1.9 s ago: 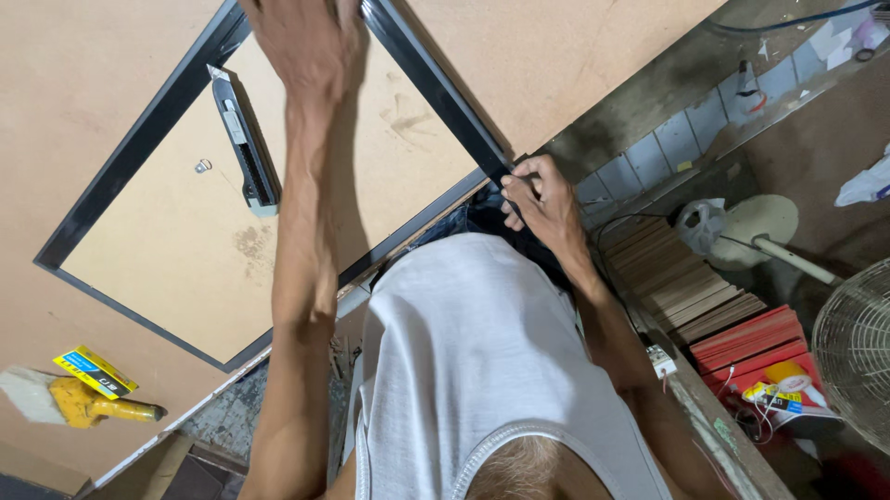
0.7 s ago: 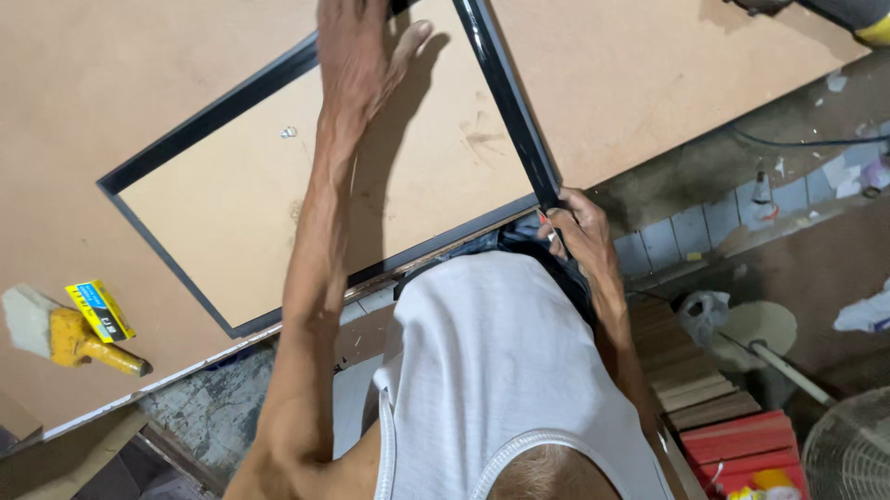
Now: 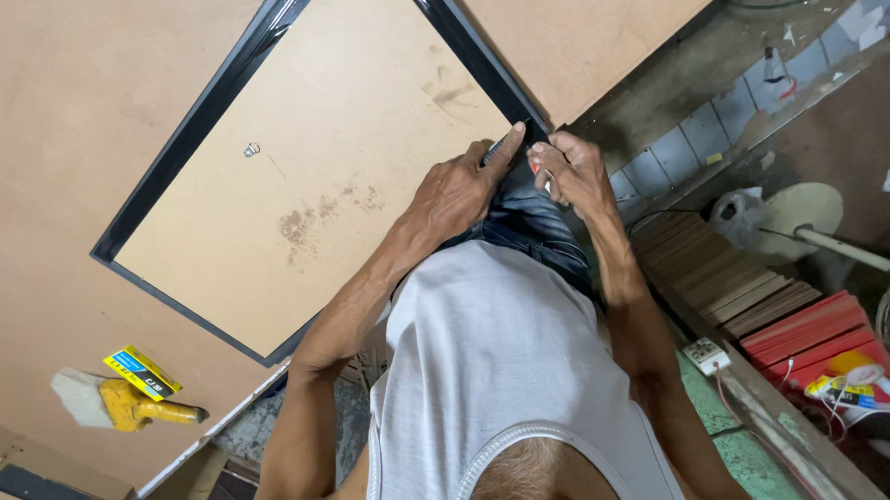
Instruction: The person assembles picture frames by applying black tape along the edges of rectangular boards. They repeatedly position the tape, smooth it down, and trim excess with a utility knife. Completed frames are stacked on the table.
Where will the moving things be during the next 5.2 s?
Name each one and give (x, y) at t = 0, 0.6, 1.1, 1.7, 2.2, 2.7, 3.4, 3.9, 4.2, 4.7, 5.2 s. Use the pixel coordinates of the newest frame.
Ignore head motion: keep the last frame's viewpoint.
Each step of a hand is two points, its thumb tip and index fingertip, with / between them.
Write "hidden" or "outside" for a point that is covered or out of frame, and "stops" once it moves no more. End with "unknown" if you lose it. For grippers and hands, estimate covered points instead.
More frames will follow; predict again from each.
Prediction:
black and grey utility knife: (492, 153) (447, 69) (488, 103) (407, 126) (311, 242) stops
roll of black tape: (544, 174) (544, 168) (546, 162) (584, 176) (308, 324) (257, 333) (250, 330) (345, 359) (343, 347) (344, 342) (352, 324)
left hand: (488, 177)/(520, 124) (506, 157)/(455, 49) (506, 161)/(496, 81) (444, 147)/(431, 107) (217, 291)/(214, 264) (200, 264)/(198, 260) (173, 202)/(140, 186) unknown
right hand: (537, 145)/(533, 161) (535, 140)/(532, 153) (535, 132)/(531, 146) (579, 155)/(579, 149) (299, 320)/(297, 302) (240, 338)/(245, 291) (222, 320)/(228, 273) (348, 361)/(352, 342) (342, 343)/(348, 329) (333, 324)/(337, 329) (337, 309)/(337, 313)

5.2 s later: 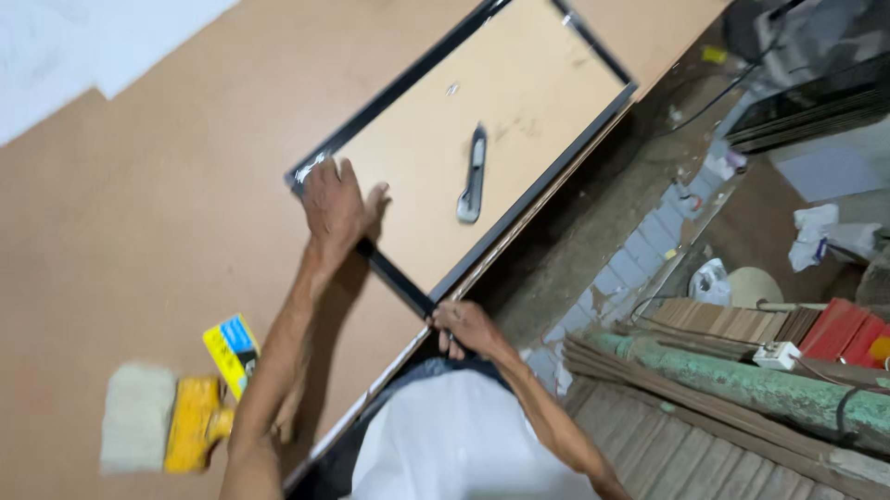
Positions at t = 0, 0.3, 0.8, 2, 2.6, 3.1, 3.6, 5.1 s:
black-edged picture frame: (470, 139) (470, 139) (470, 139) (460, 145) (476, 129) (521, 97) stops
black and grey utility knife: (473, 175) (478, 145) hidden (281, 202) (269, 221) (493, 121) (539, 62) (539, 62)
roll of black tape: (452, 333) (450, 329) (450, 335) (700, 95) (621, 96) (608, 62) (576, 94) (627, 54)
left hand: (390, 194)/(347, 167) (488, 169)/(485, 133) (397, 334)/(404, 291) (319, 214)/(257, 185) (303, 220)/(255, 222) (477, 132)/(448, 134) (560, 98)/(545, 103) unknown
right hand: (439, 315)/(435, 325) (433, 303)/(430, 319) (430, 310)/(428, 324) (679, 104)/(703, 79) (600, 117)/(609, 83) (602, 81)/(590, 64) (579, 109)/(558, 107) (623, 45)/(610, 39)

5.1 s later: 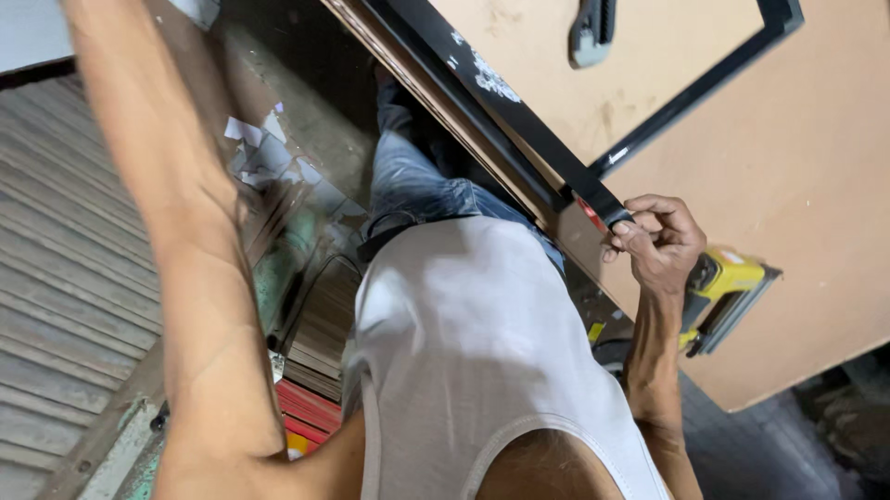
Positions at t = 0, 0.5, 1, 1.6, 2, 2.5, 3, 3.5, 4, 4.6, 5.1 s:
black-edged picture frame: (584, 42) (584, 42) (584, 42) (584, 42) (584, 42) (584, 42) (584, 42) (584, 42) (584, 42) (584, 42) outside
black and grey utility knife: (594, 21) (594, 21) (594, 21) (594, 21) (594, 21) (651, 2) (593, 181) (561, 238) (535, 235) outside outside
roll of black tape: (606, 222) (588, 232) (590, 227) (578, 218) (578, 236) (559, 212) (554, 190) (553, 226) (550, 233) (584, 186) (599, 191)
right hand: (619, 217)/(632, 200) (587, 221)/(593, 211) (579, 205)/(579, 204) (568, 199)/(577, 198) (579, 201)/(565, 210) (536, 187)/(535, 199) (528, 169)/(530, 181) (543, 192)/(536, 202) (544, 197)/(535, 206) (538, 181)/(601, 169) (543, 172)/(610, 182)

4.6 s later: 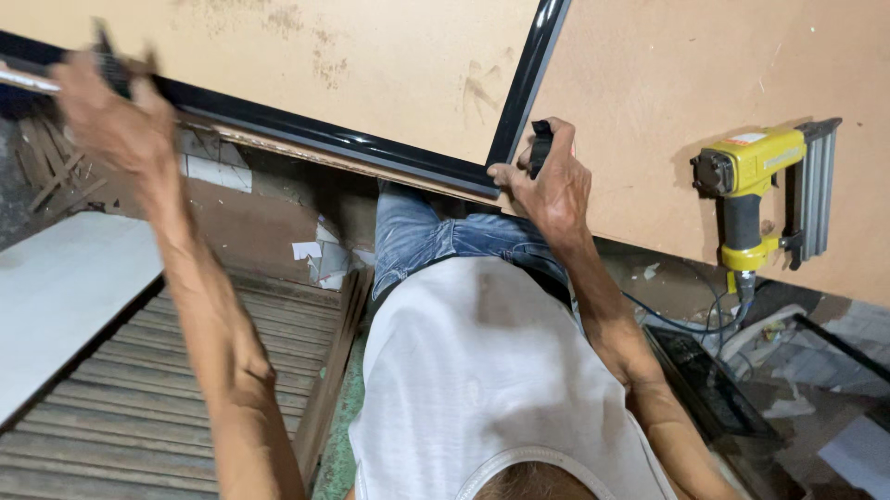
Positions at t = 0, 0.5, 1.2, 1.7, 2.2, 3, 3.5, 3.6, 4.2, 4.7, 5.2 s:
black-edged picture frame: (292, 42) (244, 4) outside outside outside stops
black and grey utility knife: (111, 69) (37, 35) outside outside outside (247, 13) (456, 209) (470, 217) (551, 312) (531, 333) (525, 330)
roll of black tape: (538, 150) (554, 147) (594, 168) outside outside (758, 222) (582, 348) (549, 374) outside outside (533, 492)
yellow nail gun: (762, 192) (762, 192) (762, 192) (762, 192) (762, 192) (742, 196) (582, 307) (560, 336) outside outside outside
right hand: (492, 170)/(544, 126) (494, 160)/(560, 132) (575, 145)/(599, 152) outside outside (692, 215)/(751, 187) (538, 311)/(596, 326) (522, 333)/(569, 359) outside outside outside

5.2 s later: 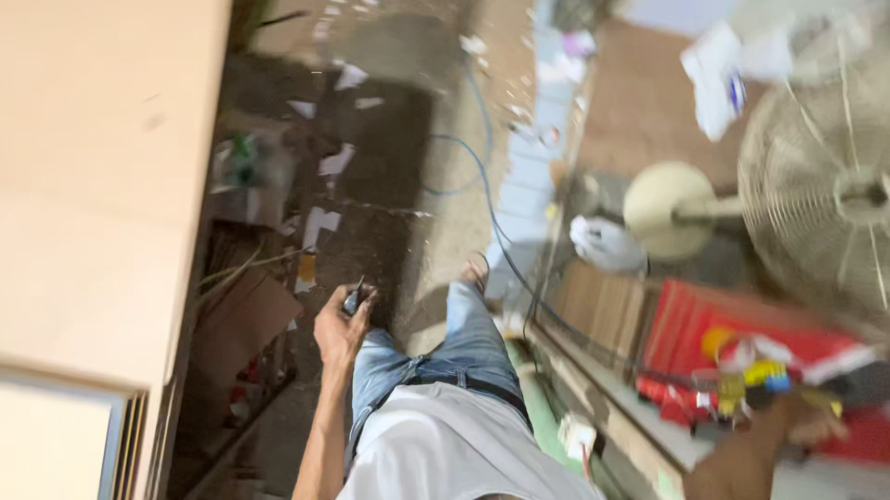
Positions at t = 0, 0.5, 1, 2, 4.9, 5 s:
black and grey utility knife: (353, 300) (77, 428) outside stops
roll of black tape: (604, 259) (529, 194) (47, 321) (106, 424) (14, 279) (15, 282)
left hand: (370, 294)/(362, 289) (133, 393)/(119, 387) (31, 459)/outside (82, 466)/(85, 468) unknown
right hand: (784, 369)/(808, 388) (500, 170)/(518, 170) (44, 338)/(40, 318) (102, 440)/(84, 433) (4, 284)/(1, 274) (8, 287)/(7, 279)

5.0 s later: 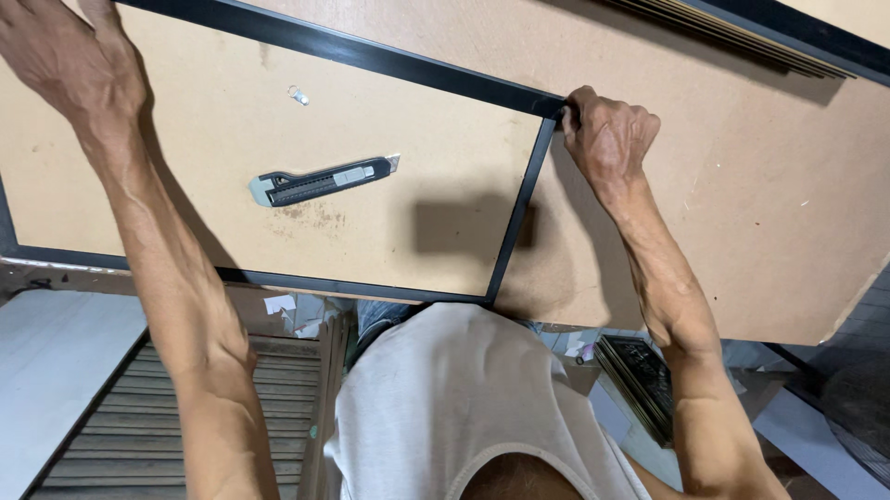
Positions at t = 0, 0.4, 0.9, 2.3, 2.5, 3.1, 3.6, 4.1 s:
black and grey utility knife: (324, 181) (324, 181) (324, 181) (522, 124) (525, 129) (385, 208) (390, 219) (390, 219)
roll of black tape: (572, 114) (563, 108) (570, 100) (551, 102) (552, 101) (545, 215) (478, 272) (479, 262)
left hand: outside (523, 147)/(461, 70) (566, 146)/(547, 84) (500, 122)/(509, 70) (497, 137)/(507, 82) (453, 170)/(441, 140) (507, 162)/(507, 158) (539, 92)/(537, 74)
right hand: (567, 102)/(578, 106) (560, 97)/(568, 98) (568, 96)/(572, 87) (546, 60)/(540, 79) (542, 71)/(539, 77) (543, 198)/(539, 188) (478, 266)/(509, 234) (475, 256)/(508, 227)

